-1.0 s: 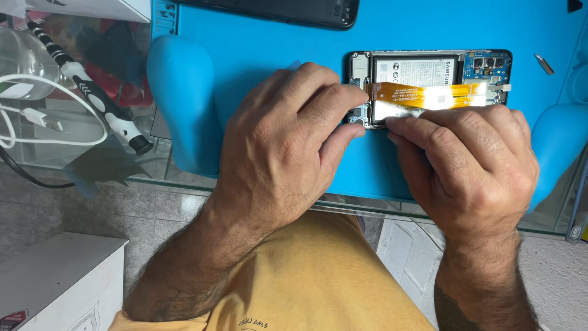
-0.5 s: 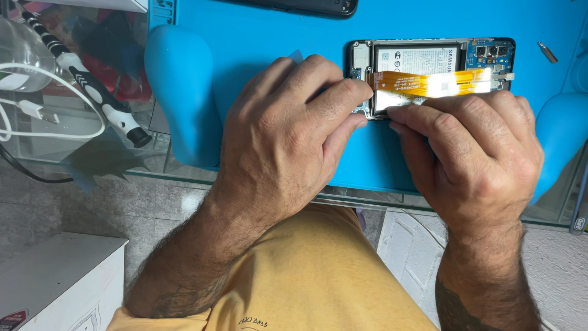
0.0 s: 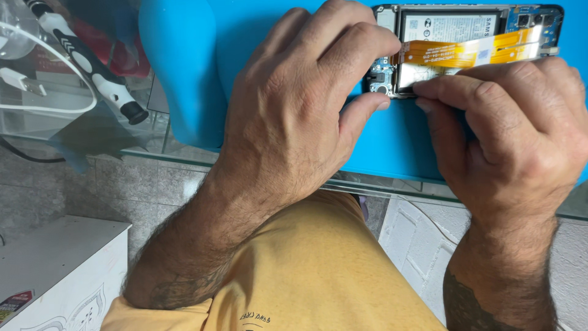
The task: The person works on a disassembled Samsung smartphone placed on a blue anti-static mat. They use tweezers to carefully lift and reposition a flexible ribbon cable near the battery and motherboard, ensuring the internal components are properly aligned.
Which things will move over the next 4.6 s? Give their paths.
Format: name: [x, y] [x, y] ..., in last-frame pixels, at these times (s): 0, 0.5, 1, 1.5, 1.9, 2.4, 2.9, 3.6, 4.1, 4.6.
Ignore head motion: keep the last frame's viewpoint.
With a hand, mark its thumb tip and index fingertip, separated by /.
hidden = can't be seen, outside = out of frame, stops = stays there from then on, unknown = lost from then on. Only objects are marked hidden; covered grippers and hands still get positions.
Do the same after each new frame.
left hand: [388, 104]/[390, 53] [391, 97]/[387, 63] [393, 101]/[388, 62] [392, 99]/[392, 62] [392, 101]/[388, 60] [392, 101]/[384, 69] [394, 99]/[379, 75] [392, 99]/[383, 71] [393, 100]/[375, 77] [389, 70]/[370, 92]
right hand: [426, 83]/[428, 85] [426, 78]/[432, 84] [428, 76]/[434, 81] [429, 74]/[433, 80] [429, 74]/[433, 79] [429, 74]/[432, 79] [432, 75]/[432, 79] [427, 73]/[434, 79] stops

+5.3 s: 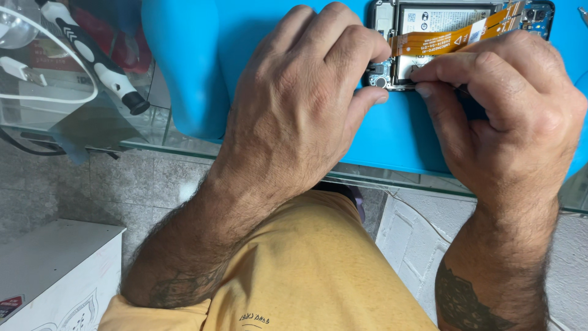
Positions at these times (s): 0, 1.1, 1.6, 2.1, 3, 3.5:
orange flexible ribbon cable: [462, 38] [459, 55] [443, 37] [452, 46] stops
black curved tweezers: hidden hidden [497, 143] [497, 143] [470, 73] [481, 48]
left hand: [390, 102]/[377, 54] [382, 107]/[358, 29] [381, 95]/[346, 40] [377, 100]/[360, 26] [381, 98]/outside [392, 101]/[380, 9]
right hand: [424, 62]/[429, 73] [474, 89]/[474, 69] [467, 21]/[447, 13] outside [447, 65]/[471, 48] [459, 52]/[472, 33]

